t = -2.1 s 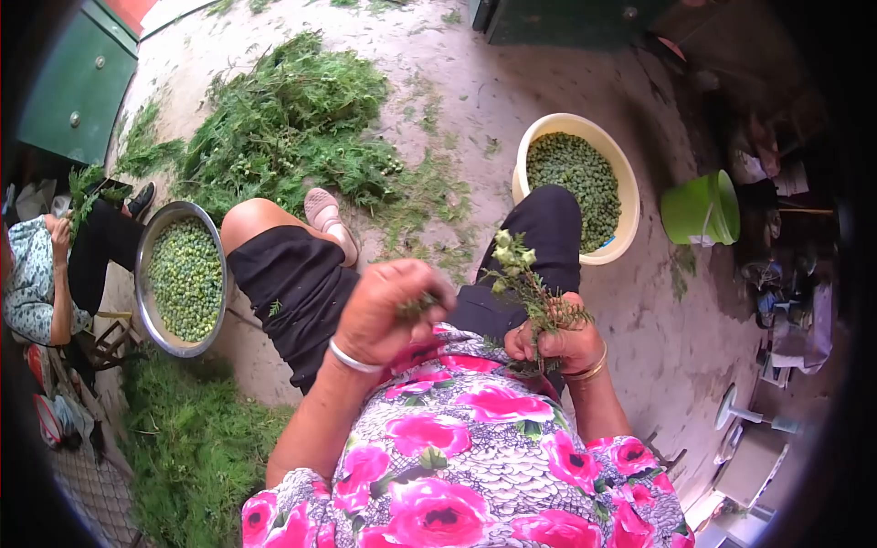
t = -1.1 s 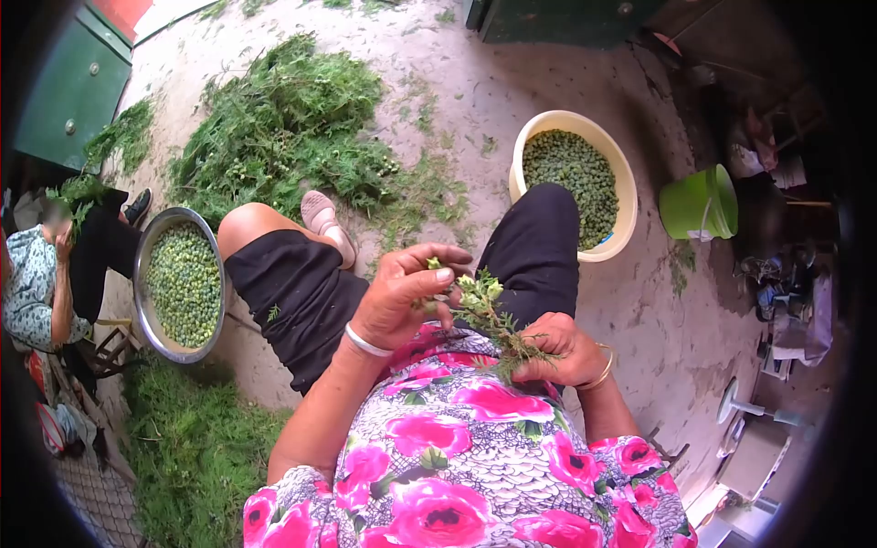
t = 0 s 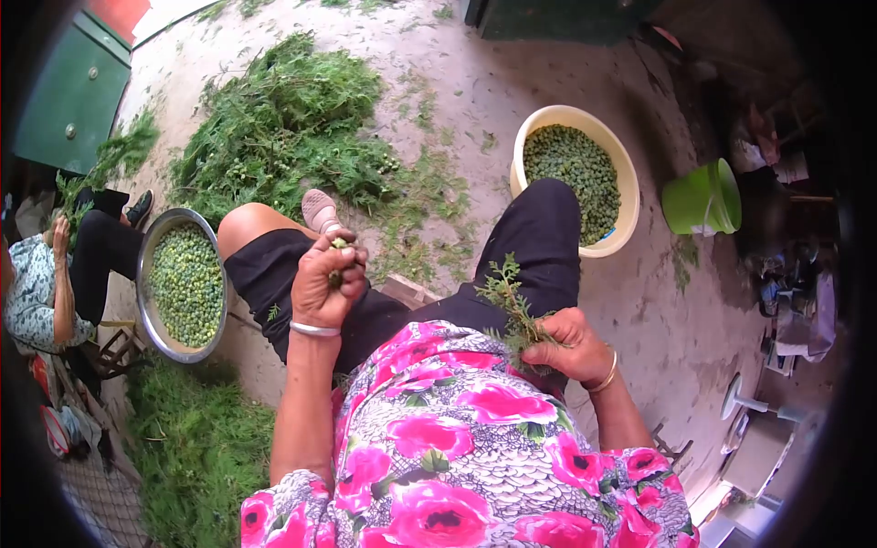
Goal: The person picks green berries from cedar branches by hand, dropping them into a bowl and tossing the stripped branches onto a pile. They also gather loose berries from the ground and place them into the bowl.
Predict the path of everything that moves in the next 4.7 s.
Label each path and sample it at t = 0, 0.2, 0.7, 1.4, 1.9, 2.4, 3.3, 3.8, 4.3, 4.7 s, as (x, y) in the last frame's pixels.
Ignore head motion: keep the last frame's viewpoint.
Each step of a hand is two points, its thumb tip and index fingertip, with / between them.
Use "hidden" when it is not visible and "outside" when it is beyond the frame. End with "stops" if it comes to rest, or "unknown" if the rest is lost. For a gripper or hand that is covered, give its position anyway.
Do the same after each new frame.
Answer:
small cedar sprig: (514, 308) (516, 300) (514, 305) (519, 318) (521, 316) (555, 297) (531, 212) (443, 176) (377, 173) (407, 261)
handful of green berries: (337, 263) (383, 266) (451, 306) hidden hidden (658, 148) hidden hidden hidden hidden
left hand: (349, 252)/(350, 235) (359, 228)/(392, 240) (467, 276)/(475, 275) (499, 312)/(499, 299) (455, 259)/(460, 255) (672, 93)/(646, 81) (507, 256)/(505, 239) (408, 223)/(413, 214) (378, 210)/(376, 205) (398, 230)/(404, 236)
right hand: (524, 356)/(520, 356) (522, 349)/(519, 348) (519, 354)/(518, 350) (530, 357)/(525, 357) (526, 354)/(525, 359) (554, 340)/(548, 344) (575, 207)/(549, 188) (495, 278)/(482, 274) (498, 235)/(490, 236) (474, 121)/(477, 135)

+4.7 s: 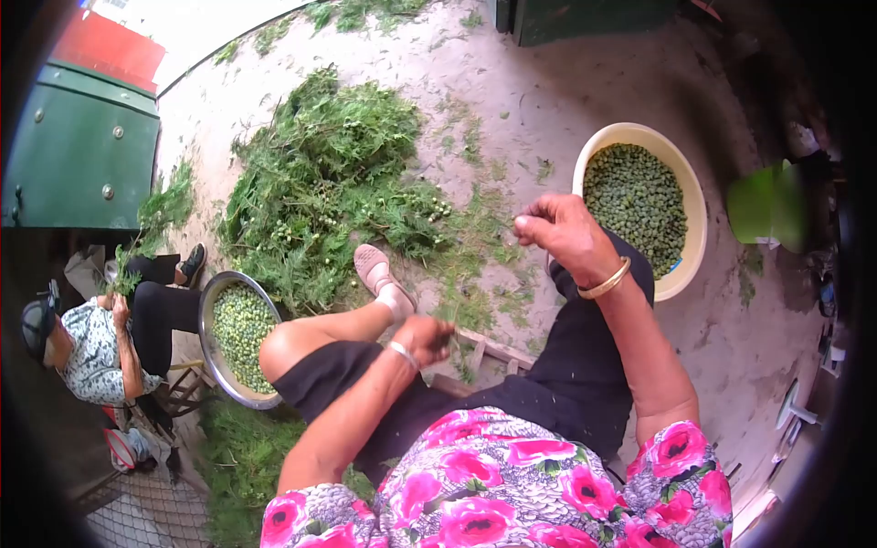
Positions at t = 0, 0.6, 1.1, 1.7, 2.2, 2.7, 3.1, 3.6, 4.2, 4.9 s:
cedar branch with berries: hidden (392, 212) (405, 193) (436, 160) (412, 161) (392, 157) (396, 150) (414, 170) (422, 157) (432, 142)
handful of green berries: hidden hidden hidden hidden hidden (470, 113) (447, 128) (442, 132) (437, 137) hidden
left hand: (448, 314)/(456, 317) (377, 224)/(373, 228) (394, 193)/(393, 195) (422, 152)/(424, 160) (388, 129)/(396, 140) (372, 135)/(377, 146) (361, 132)/(373, 144) (412, 145)/(418, 151) (421, 139)/(429, 136) (414, 135)/(415, 155)
right hand: (519, 221)/(524, 231) (471, 160)/(470, 167) (472, 164)/(475, 170) (466, 130)/(471, 119) (437, 144)/(440, 152) (472, 102)/(469, 107) (450, 102)/(446, 107) (427, 150)/(428, 138) (441, 124)/(439, 123) (473, 89)/(467, 109)

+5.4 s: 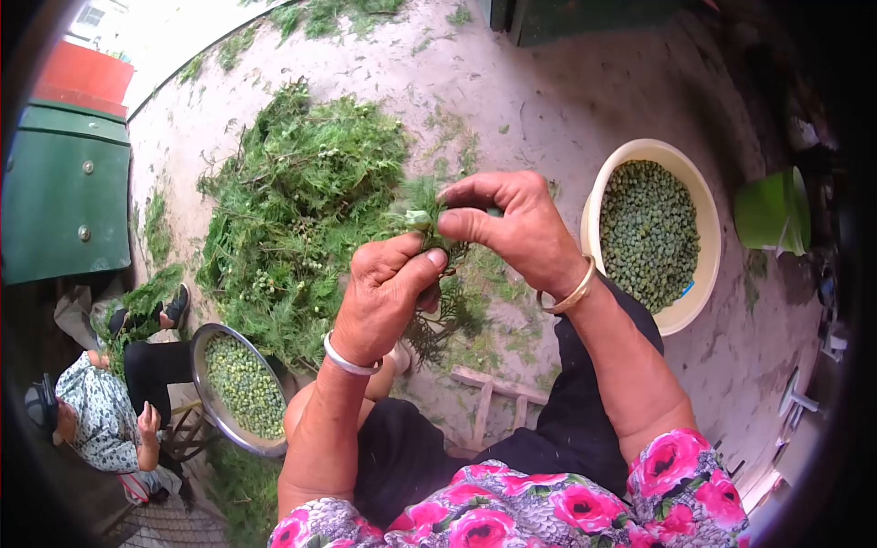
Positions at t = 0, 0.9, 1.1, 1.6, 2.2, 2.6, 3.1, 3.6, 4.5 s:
cedar branch with berries: (438, 267) (458, 265) (452, 271) (474, 259) (472, 254) (455, 261) (443, 260) (441, 262) (397, 250)
handful of green berries: hidden hidden (484, 223) (491, 217) (497, 210) (500, 206) (489, 215) hidden hidden
left hand: (438, 252)/(431, 284) (433, 261)/(448, 250) (426, 270)/(448, 245) (425, 241)/(449, 240) (448, 247)/(451, 262) (448, 251)/(437, 276) (426, 241)/(425, 266) (390, 220)/(406, 236) (325, 201)/(341, 208)
right hand: (448, 223)/(447, 211) (467, 210)/(448, 219) (489, 214)/(456, 222) (471, 207)/(458, 214) (511, 168)/(505, 177) (458, 214)/(467, 212) (466, 227)/(463, 222) (489, 194)/(478, 195) (479, 262)/(475, 262)

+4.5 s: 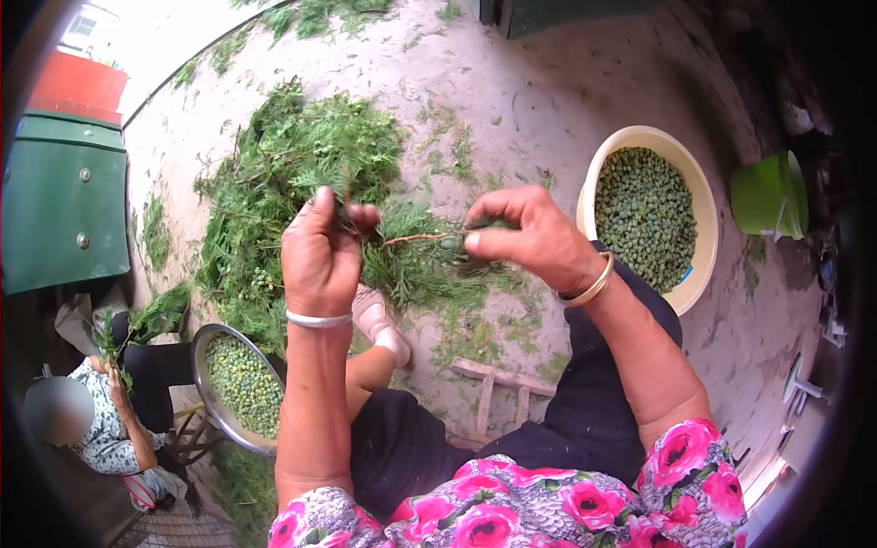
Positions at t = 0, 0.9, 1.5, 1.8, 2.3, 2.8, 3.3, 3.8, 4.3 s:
cedar branch with berries: (391, 233) (414, 224) (417, 228) (428, 227) (433, 236) (437, 237) (425, 237) (430, 236) (418, 229)
handful of green berries: hidden hidden hidden hidden hidden hidden (504, 176) (537, 158) (566, 142)
left hand: (319, 188)/(334, 195) (414, 230)/(410, 217) (405, 230)/(407, 209) (433, 236)/(439, 217) (435, 238)/(437, 225) (448, 254)/(447, 232) (437, 256)/(437, 251) (444, 259)/(446, 254) (409, 231)/(410, 215)
right hand: (471, 242)/(468, 243) (445, 236)/(430, 228) (467, 214)/(451, 198) (457, 209)/(443, 186) (454, 218)/(449, 204) (496, 169)/(495, 170) (527, 127)/(479, 154) (462, 228)/(458, 226) (571, 148)/(575, 149)

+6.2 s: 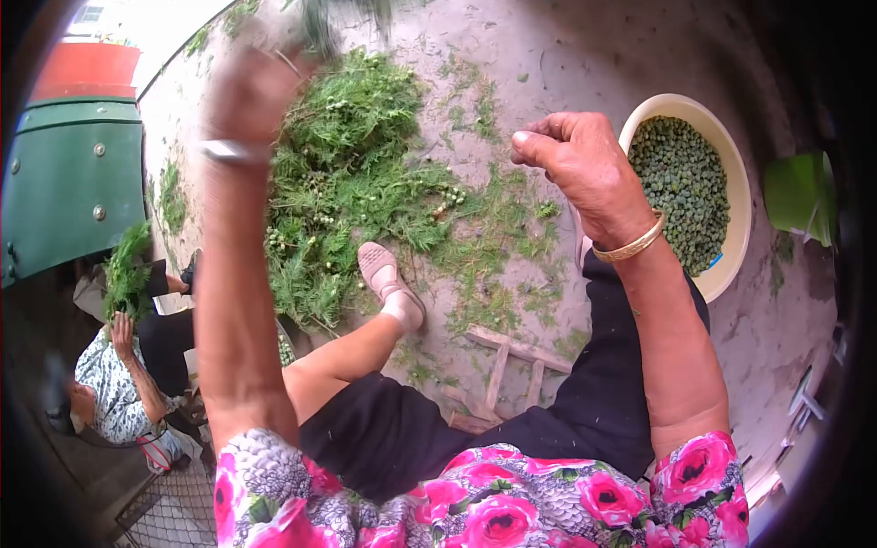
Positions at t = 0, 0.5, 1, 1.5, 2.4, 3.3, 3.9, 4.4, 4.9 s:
bushy cedar branch with berries: (404, 205) (404, 205) (393, 186) (440, 297) (421, 515) (452, 534) (463, 532) (466, 519) (462, 528)
left hand: (264, 52)/(285, 40) (390, 217)/(384, 221) (377, 203)/(379, 205) (411, 350)/(411, 345) (420, 495)/(438, 485) (443, 516)/(442, 501) (455, 519)/(458, 499) (447, 508)/(463, 487) (465, 520)/(470, 506)
right hand: (519, 140)/(528, 162) (513, 162)/(514, 159) (510, 176)/(511, 173) (478, 363)/(504, 320) (455, 547)/outside (491, 524)/(487, 517) (501, 516)/(508, 507) (602, 510)/(591, 512) (494, 505)/(499, 498)

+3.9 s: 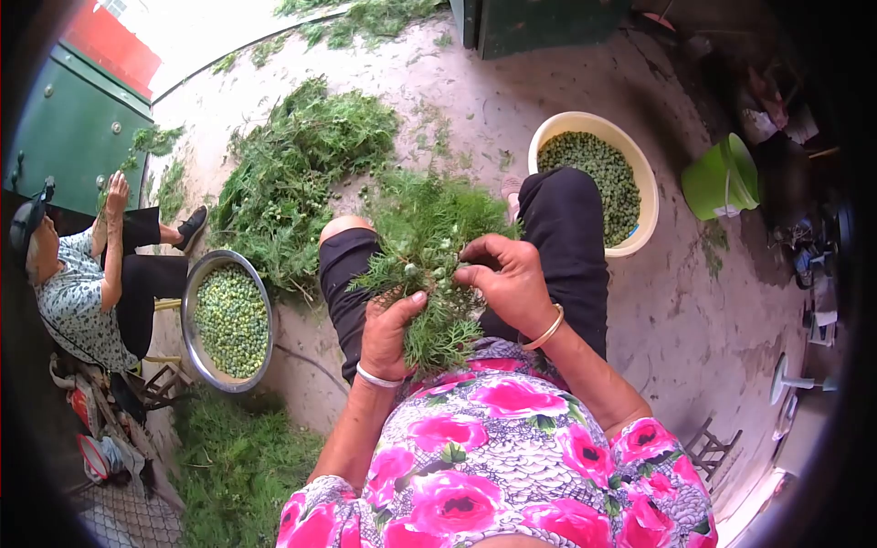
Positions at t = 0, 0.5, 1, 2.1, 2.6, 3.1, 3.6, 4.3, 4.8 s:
bushy cedar branch with berries: (432, 260) (433, 262) (431, 266) (439, 265) (454, 261) (450, 267) (450, 270) (461, 278) (469, 272)
left hand: (423, 299)/(425, 273) (415, 295)/(427, 277) (432, 296)/(436, 276) (437, 304)/(440, 284) (446, 302)/(453, 286) (443, 303)/(449, 288) (450, 304)/(454, 287) (450, 312)/(457, 294) (455, 312)/(460, 293)
right hand: (463, 270)/(467, 259) (539, 223)/(529, 223) (456, 278)/(458, 260) (508, 218)/(507, 226) (496, 228)/(501, 232) (498, 263)/(501, 255) (510, 260)/(506, 258) (515, 252)/(513, 258) (552, 212)/(545, 229)

